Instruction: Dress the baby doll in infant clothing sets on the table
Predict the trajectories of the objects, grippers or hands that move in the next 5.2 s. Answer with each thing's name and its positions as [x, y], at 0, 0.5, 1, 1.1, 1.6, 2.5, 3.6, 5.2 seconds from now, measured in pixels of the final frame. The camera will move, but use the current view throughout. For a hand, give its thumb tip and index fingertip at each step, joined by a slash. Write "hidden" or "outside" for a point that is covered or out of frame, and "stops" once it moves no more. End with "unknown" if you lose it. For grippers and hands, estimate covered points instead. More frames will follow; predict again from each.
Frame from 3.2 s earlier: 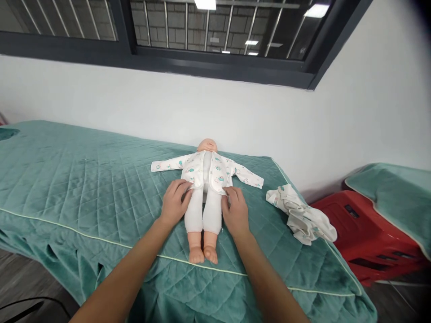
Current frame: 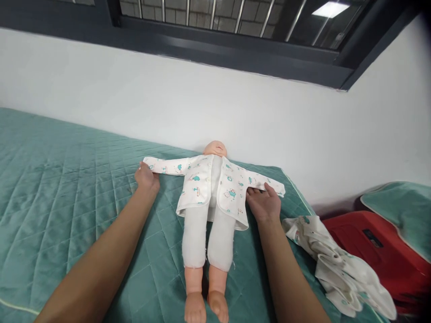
white printed baby shirt: [214, 186] [213, 186] [214, 185] [214, 185] [213, 185] [214, 184] [214, 183] [211, 198]
white printed baby pants: [337, 266] [337, 266] [337, 266] [337, 266] [337, 266] [337, 266] [337, 266] [327, 261]
right hand: [263, 184]/[263, 182] [273, 187]/[276, 182] [276, 190]/[294, 186] [274, 188]/[293, 183] [227, 190]/[231, 173] [212, 212]/[221, 176] [227, 192]/[229, 190] [327, 269]/[330, 256]

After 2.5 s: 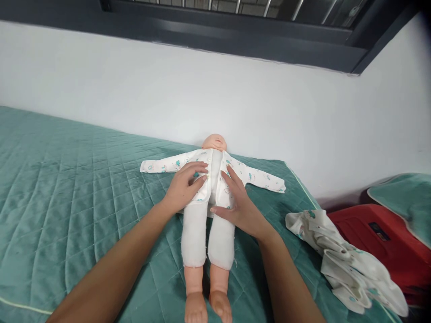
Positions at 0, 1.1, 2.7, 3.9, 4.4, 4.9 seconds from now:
white printed baby shirt: [213, 179] [214, 178] [197, 252] stops
white printed baby pants: [343, 260] [343, 260] [335, 258] hidden hidden hidden
left hand: [205, 176]/[209, 173] [208, 179]/[202, 180] [152, 246]/[162, 238] unknown
right hand: [213, 208]/[222, 170] [228, 187]/[230, 184] [335, 265]/[338, 252] unknown

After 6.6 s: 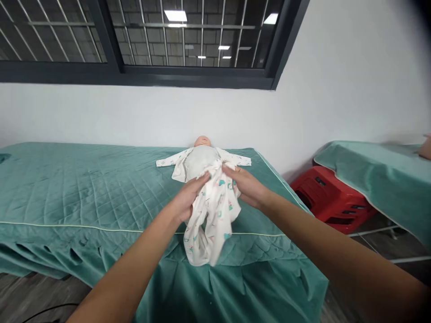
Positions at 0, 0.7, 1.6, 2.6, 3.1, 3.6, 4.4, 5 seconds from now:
white printed baby pants: [212, 211] [211, 213] [207, 223] [207, 205] [210, 193] [214, 190] [208, 184] [206, 183]
left hand: [215, 177]/[222, 178] [212, 193]/[218, 195] [216, 196]/[215, 196] [219, 173]/[218, 176] [220, 160]/[217, 166] [219, 158]/[216, 162] [205, 163]/[204, 163] [202, 158]/[203, 160]
right hand: [222, 167]/[213, 173] [216, 180]/[210, 179] [216, 202]/[214, 201] [222, 185]/[219, 181] [225, 167]/[221, 166] [224, 161]/[220, 161] [203, 162]/[209, 164] [204, 170]/[204, 167]

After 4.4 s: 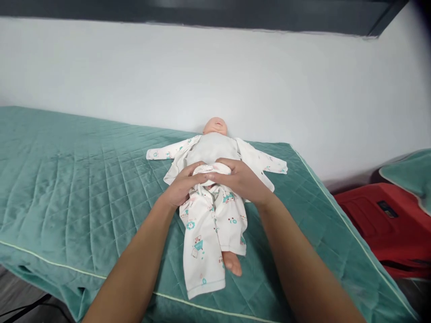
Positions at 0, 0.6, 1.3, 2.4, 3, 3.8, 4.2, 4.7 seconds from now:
white printed baby pants: [212, 218] [209, 214] [211, 208] [230, 259] [214, 260] [211, 244] [207, 225] [210, 216]
left hand: [213, 175]/[212, 173] [208, 165]/[210, 166] [212, 174]/[212, 176] [217, 289]/[212, 242] [181, 267]/[182, 267] [180, 215]/[181, 210] [189, 193]/[188, 183] [192, 179]/[192, 170]
right hand: [209, 174]/[220, 178] [210, 190]/[210, 180] [213, 189]/[206, 175] [218, 217]/[212, 218] [206, 228]/[210, 219] [207, 219]/[207, 211] [207, 208]/[207, 203] [212, 193]/[213, 194]

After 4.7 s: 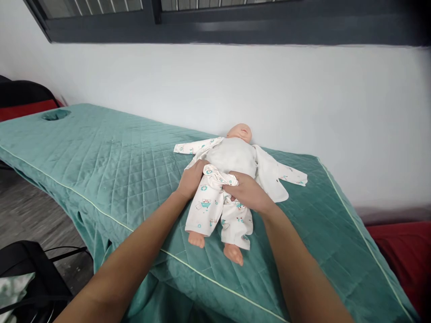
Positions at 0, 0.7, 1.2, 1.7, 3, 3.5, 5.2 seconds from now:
white printed baby pants: [219, 206] [220, 204] [219, 203] [221, 204] [225, 196] [223, 201] [222, 202]
left hand: [208, 173]/[209, 166] [205, 171]/[208, 165] [202, 170]/[206, 164] [203, 170]/[207, 168] [220, 148]/[215, 155] [211, 165]/[207, 166] [208, 167]/[211, 166]
right hand: [224, 186]/[224, 186] [234, 177]/[233, 171] [231, 179]/[228, 174] [242, 175]/[238, 179] [257, 164]/[260, 167] [254, 177]/[255, 176] [251, 180]/[250, 177]

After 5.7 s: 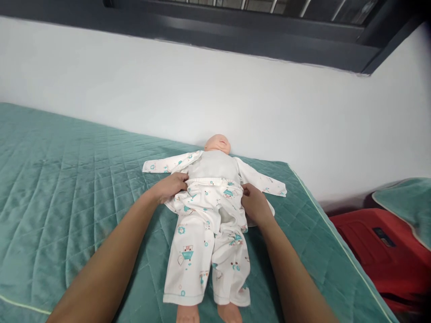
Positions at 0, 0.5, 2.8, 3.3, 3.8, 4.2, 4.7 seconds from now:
white printed baby pants: [209, 234] [212, 231] [211, 230] [211, 231] [211, 234] [211, 229] [211, 223]
left hand: [187, 190]/[187, 187] [194, 190]/[197, 185] [190, 184]/[190, 178] [194, 177]/[199, 176] [205, 184]/[200, 183] [205, 161]/[201, 164] [206, 161]/[201, 166]
right hand: [241, 197]/[238, 193] [236, 193]/[232, 186] [242, 194]/[237, 186] [244, 182]/[244, 181] [231, 190]/[236, 181] [227, 180]/[240, 185] [233, 165]/[237, 175]

